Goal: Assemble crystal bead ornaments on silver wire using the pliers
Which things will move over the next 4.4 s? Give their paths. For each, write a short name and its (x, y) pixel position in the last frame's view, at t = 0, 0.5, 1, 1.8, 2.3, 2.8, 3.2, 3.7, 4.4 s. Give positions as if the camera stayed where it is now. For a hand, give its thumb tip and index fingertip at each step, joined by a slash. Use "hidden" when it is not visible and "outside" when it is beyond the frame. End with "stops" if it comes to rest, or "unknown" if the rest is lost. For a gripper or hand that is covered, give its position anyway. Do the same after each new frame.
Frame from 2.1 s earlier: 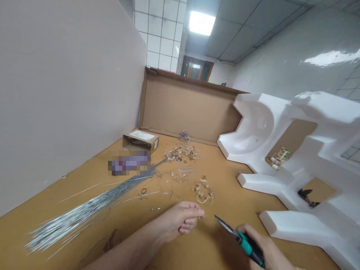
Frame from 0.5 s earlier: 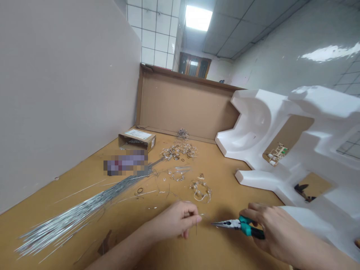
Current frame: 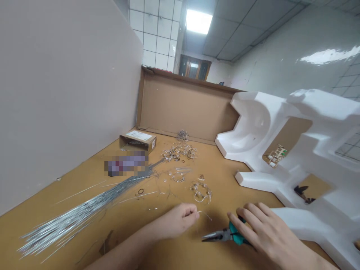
needle-nose pliers with teal and black handles: (231, 235) (226, 233) (227, 237) (235, 229) (249, 225) stops
crystal bead and wire ring ornament: (201, 193) (201, 193) (201, 193) (201, 193) (201, 193) (201, 193) (204, 201) (216, 202) (213, 196)
short curved silver wire: (202, 213) (200, 216) (200, 222) (197, 213) (203, 215) (215, 193) (212, 188) (214, 191) hidden
left hand: (201, 214)/(191, 223) (204, 217)/(193, 226) (198, 219)/(193, 229) (202, 228)/(195, 237) (199, 215)/(195, 223) (192, 189)/(192, 190) (198, 190)/(200, 191) (211, 192)/(212, 185) (210, 205)/(212, 183)
right hand: (248, 230)/(230, 218) (244, 228)/(225, 217) (241, 248)/(232, 243) (237, 233)/(231, 221) (210, 217)/(207, 221) (218, 186)/(214, 189) (216, 191)/(213, 184) (215, 193)/(210, 189) (218, 188)/(212, 186)

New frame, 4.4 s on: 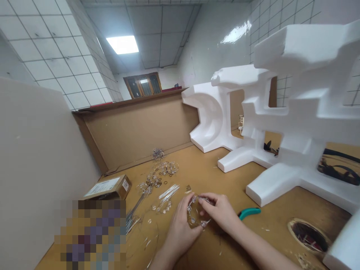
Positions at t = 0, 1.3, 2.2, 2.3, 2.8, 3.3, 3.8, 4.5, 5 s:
crystal bead and wire ring ornament: (198, 211) (200, 216) (197, 223) (197, 224) (195, 227) (195, 225) (196, 229) (201, 219) (201, 219)
left hand: (201, 222)/(193, 195) (199, 225)/(197, 202) (192, 210)/(193, 209) (192, 212)/(193, 210) (188, 219)/(191, 217) (188, 219)/(190, 216) (191, 221)/(193, 216) (197, 222)/(205, 212) (192, 209)/(197, 205)
right hand: (199, 199)/(195, 198) (204, 203)/(202, 208) (203, 209)/(202, 212) (201, 210)/(202, 214) (203, 202)/(201, 207) (202, 204)/(204, 217) (200, 216)/(203, 223) (203, 204)/(202, 210) (202, 206)/(202, 213)

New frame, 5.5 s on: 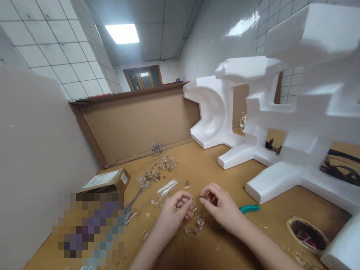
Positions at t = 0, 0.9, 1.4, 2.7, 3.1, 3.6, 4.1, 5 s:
crystal bead and wire ring ornament: (195, 218) (194, 217) (198, 225) (198, 224) (201, 226) (202, 228) (203, 226) (204, 230)
left hand: (195, 200)/(193, 200) (187, 197)/(187, 196) (188, 200)/(191, 200) (189, 203)/(191, 203) (192, 206)/(194, 206) (191, 207)/(197, 209) (193, 209)/(200, 213) (192, 213)/(196, 223)
right hand: (201, 200)/(201, 199) (206, 215)/(198, 213) (208, 215)/(196, 214) (201, 215)/(204, 215) (206, 215)/(201, 218) (208, 216)/(209, 222) stops

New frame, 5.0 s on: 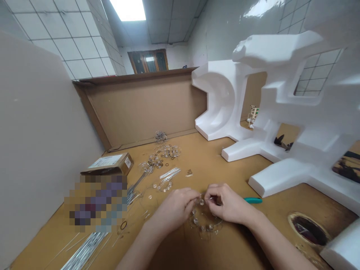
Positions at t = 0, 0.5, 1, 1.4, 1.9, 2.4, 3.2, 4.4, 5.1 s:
needle-nose pliers with teal and black handles: (247, 201) (247, 201) (247, 201) (247, 201) (236, 215) (237, 211) (239, 203) (243, 205) (247, 211)
crystal bead and wire ring ornament: (205, 216) (202, 210) (197, 211) (196, 212) (196, 219) (195, 219) (195, 215) (197, 209) (198, 222)
left hand: (194, 199)/(198, 208) (199, 190)/(197, 196) (199, 189)/(199, 195) (197, 188)/(197, 193) (197, 188)/(197, 193) (195, 188)/(196, 194) (196, 190)/(199, 198) (197, 189)/(201, 195) (199, 194)/(196, 199)
right hand: (211, 201)/(209, 208) (209, 198)/(206, 204) (208, 201)/(205, 206) (203, 199)/(204, 206) (254, 238)/(232, 204) unknown

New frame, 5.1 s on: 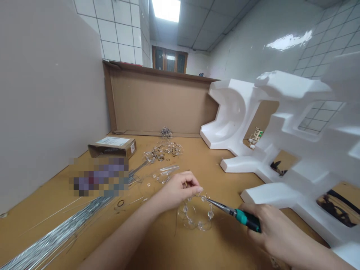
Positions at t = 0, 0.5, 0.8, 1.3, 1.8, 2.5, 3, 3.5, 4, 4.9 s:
needle-nose pliers with teal and black handles: (238, 215) (241, 221) (244, 217) (249, 218) (237, 217) (236, 220) (227, 192) (214, 188) (209, 195) (212, 203)
crystal bead and wire ring ornament: (197, 212) (197, 216) (198, 218) (196, 214) (199, 221) (198, 216) (203, 221) (195, 208) (191, 216) (191, 225)
left hand: (203, 189)/(199, 193) (206, 190)/(204, 193) (209, 190)/(208, 195) (210, 192)/(207, 195) (215, 196)/(211, 195) (209, 190)/(205, 188) (217, 197)/(210, 194) (197, 186)/(197, 187) (186, 208)/(188, 213) (190, 212)/(194, 218)
right hand: (257, 228)/(253, 230) (259, 235)/(251, 234) (259, 230)/(244, 211) (262, 232)/(247, 210) (251, 228)/(237, 208) (250, 231)/(237, 213) (216, 199)/(217, 194) (204, 193)/(204, 192) (200, 201)/(201, 202) (201, 208)/(201, 209)

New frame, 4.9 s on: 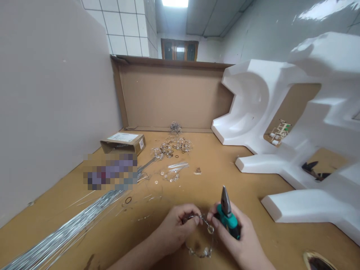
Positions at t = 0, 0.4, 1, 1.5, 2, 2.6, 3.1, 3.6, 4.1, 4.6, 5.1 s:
needle-nose pliers with teal and black handles: (227, 215) (230, 223) (233, 224) (225, 218) (223, 221) (223, 218) (223, 215) (228, 216) (229, 215) stops
crystal bead and wire ring ornament: (200, 235) (199, 231) (198, 231) (198, 236) (200, 233) (194, 219) (192, 217) (191, 215) (193, 222) (198, 223) (199, 222)
left hand: (199, 219)/(203, 226) (197, 218)/(204, 221) (196, 220)/(202, 216) (201, 222)/(202, 214) (200, 220)/(199, 219) (193, 213)/(196, 214) (186, 208)/(192, 207) (187, 207)/(192, 207) (191, 209)/(194, 209) stops
right hand: (212, 218)/(212, 218) (216, 225)/(213, 220) (217, 224)/(213, 219) (217, 226)/(210, 216) (219, 232)/(210, 218) (221, 225)/(214, 210) (228, 222)/(223, 208) (235, 220)/(227, 208) (236, 219)/(229, 205) (237, 216)/(231, 205) (246, 215)/(235, 205)

